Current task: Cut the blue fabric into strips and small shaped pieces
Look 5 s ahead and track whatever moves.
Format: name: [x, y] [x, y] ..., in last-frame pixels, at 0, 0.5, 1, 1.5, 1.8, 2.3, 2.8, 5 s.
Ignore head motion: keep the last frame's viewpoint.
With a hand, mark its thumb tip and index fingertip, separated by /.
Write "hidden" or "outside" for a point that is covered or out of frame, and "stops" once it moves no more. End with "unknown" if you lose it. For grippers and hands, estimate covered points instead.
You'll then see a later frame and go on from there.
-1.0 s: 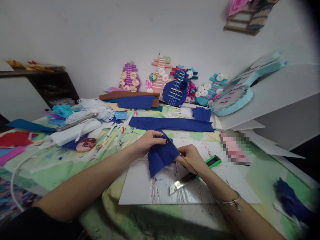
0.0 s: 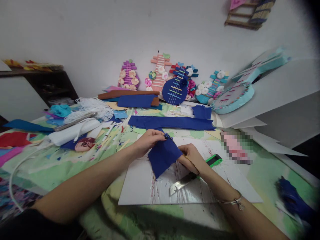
gold-handled scissors: [184, 155] [184, 156] [183, 156] [184, 156] [187, 147] stops
square blue fabric piece: [163, 156] [164, 156] [164, 156] [163, 156] [163, 150] [163, 142] [163, 142] [163, 150]
left hand: [168, 139]/[169, 141] [169, 141]/[170, 144] [169, 141]/[170, 144] [169, 142]/[169, 144] [167, 133]/[167, 134] [158, 125]/[158, 125] [160, 125]/[159, 127] unknown
right hand: [174, 156]/[181, 161] [174, 154]/[178, 162] [173, 153]/[178, 162] [173, 154]/[178, 162] [177, 144]/[182, 154] [176, 147]/[178, 148] [175, 149]/[177, 150] [179, 147]/[180, 153]

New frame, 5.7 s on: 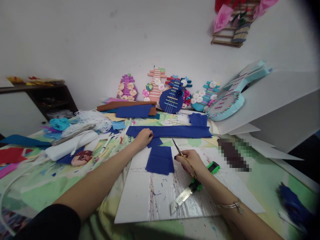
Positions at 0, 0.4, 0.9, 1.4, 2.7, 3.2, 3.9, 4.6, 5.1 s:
jagged blue fabric piece: [155, 142] [155, 142] [152, 137] [151, 135] [165, 152] [159, 150] stops
left hand: [152, 137]/[153, 138] [153, 137]/[154, 138] [147, 132]/[145, 130] [148, 131]/[147, 126] [173, 150]/[173, 149] [165, 144]/[164, 141] [164, 144]/[162, 142] stops
right hand: [177, 157]/[177, 162] [177, 157]/[177, 162] [176, 157]/[177, 162] [176, 157]/[177, 162] [174, 155]/[177, 157] [174, 157]/[176, 161] [172, 163]/[176, 168] [172, 163]/[179, 171] [172, 163]/[180, 171]

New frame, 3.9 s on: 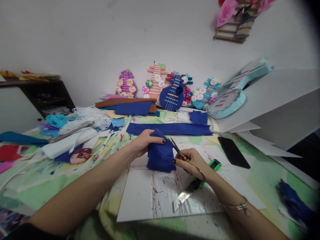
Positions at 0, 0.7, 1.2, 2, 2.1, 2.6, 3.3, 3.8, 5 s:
gold-handled scissors: [182, 156] [181, 156] [181, 156] [181, 156] [181, 156] [180, 156] [180, 159] [180, 159] [187, 150]
left hand: [167, 141]/[164, 140] [166, 142]/[163, 140] [166, 142]/[163, 140] [166, 141]/[163, 140] [166, 142]/[163, 140] [166, 143]/[163, 142] [170, 150]/[171, 146] [169, 149]/[171, 145] [170, 144]/[169, 142]
right hand: [174, 161]/[178, 166] [175, 160]/[182, 168] [175, 161]/[183, 169] [173, 160]/[182, 169] [172, 160]/[183, 168] [172, 161]/[182, 168] [174, 161]/[183, 167] [174, 160]/[181, 169] [179, 146]/[175, 152]

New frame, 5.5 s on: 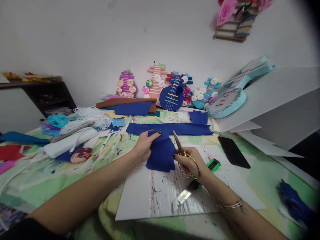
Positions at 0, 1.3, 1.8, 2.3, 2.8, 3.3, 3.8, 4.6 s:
jagged blue fabric piece: [162, 151] [161, 167] [160, 149] [160, 149] [160, 149] [159, 149] [160, 148] [159, 151]
left hand: [163, 133]/[161, 132] [168, 165]/[170, 163] [162, 138]/[161, 137] [163, 138]/[160, 138] [163, 138]/[160, 138] [163, 138]/[159, 138] [163, 137]/[160, 137] [166, 142]/[165, 142]
right hand: [172, 156]/[176, 158] [177, 154]/[179, 156] [171, 162]/[174, 165] [172, 161]/[175, 166] stops

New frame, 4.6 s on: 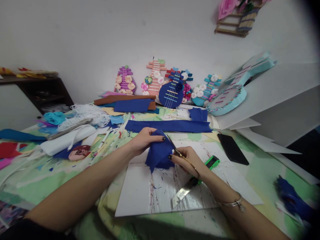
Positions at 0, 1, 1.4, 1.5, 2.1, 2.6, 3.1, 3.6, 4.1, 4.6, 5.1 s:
gold-handled scissors: [178, 153] [179, 154] [179, 155] [179, 156] [179, 157] [180, 156] [180, 157] [180, 157] [180, 157] [181, 159] [181, 159]
jagged blue fabric piece: [159, 149] [160, 149] [160, 151] [161, 153] [162, 153] [164, 154] [164, 154] [164, 153] [164, 153] [163, 156] [163, 156]
left hand: [166, 140]/[165, 139] [166, 139]/[165, 139] [167, 142]/[168, 141] [168, 144]/[169, 143] [169, 146]/[170, 145] [168, 142]/[169, 144] [168, 143]/[171, 143] [167, 142]/[170, 144] [168, 142]/[170, 144] [168, 144]/[169, 146] [169, 145]/[170, 147]

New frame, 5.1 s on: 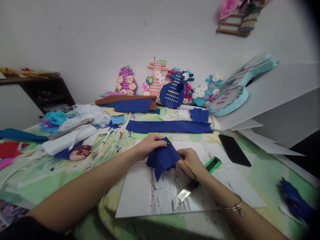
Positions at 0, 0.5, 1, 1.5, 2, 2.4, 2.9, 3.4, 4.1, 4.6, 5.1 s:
gold-handled scissors: [182, 160] [183, 150] [182, 153] stops
jagged blue fabric piece: [165, 157] [162, 151] [161, 148] [161, 148] [161, 148] [161, 148] [161, 148] stops
left hand: [170, 145]/[171, 148] [167, 141]/[166, 141] [165, 137]/[162, 135] [164, 137]/[163, 135] [164, 138]/[162, 136] [164, 138]/[162, 136] [164, 137]/[162, 135] [165, 139]/[163, 137] [166, 139]/[163, 138] [166, 139]/[164, 137] [167, 141]/[166, 139]
right hand: [173, 159]/[176, 166] [176, 154]/[179, 159] [176, 159]/[178, 162] [177, 159]/[181, 163] [177, 158]/[185, 164] [176, 157]/[185, 164] [175, 158]/[185, 165] [175, 159]/[181, 164] [175, 158]/[183, 165] stops

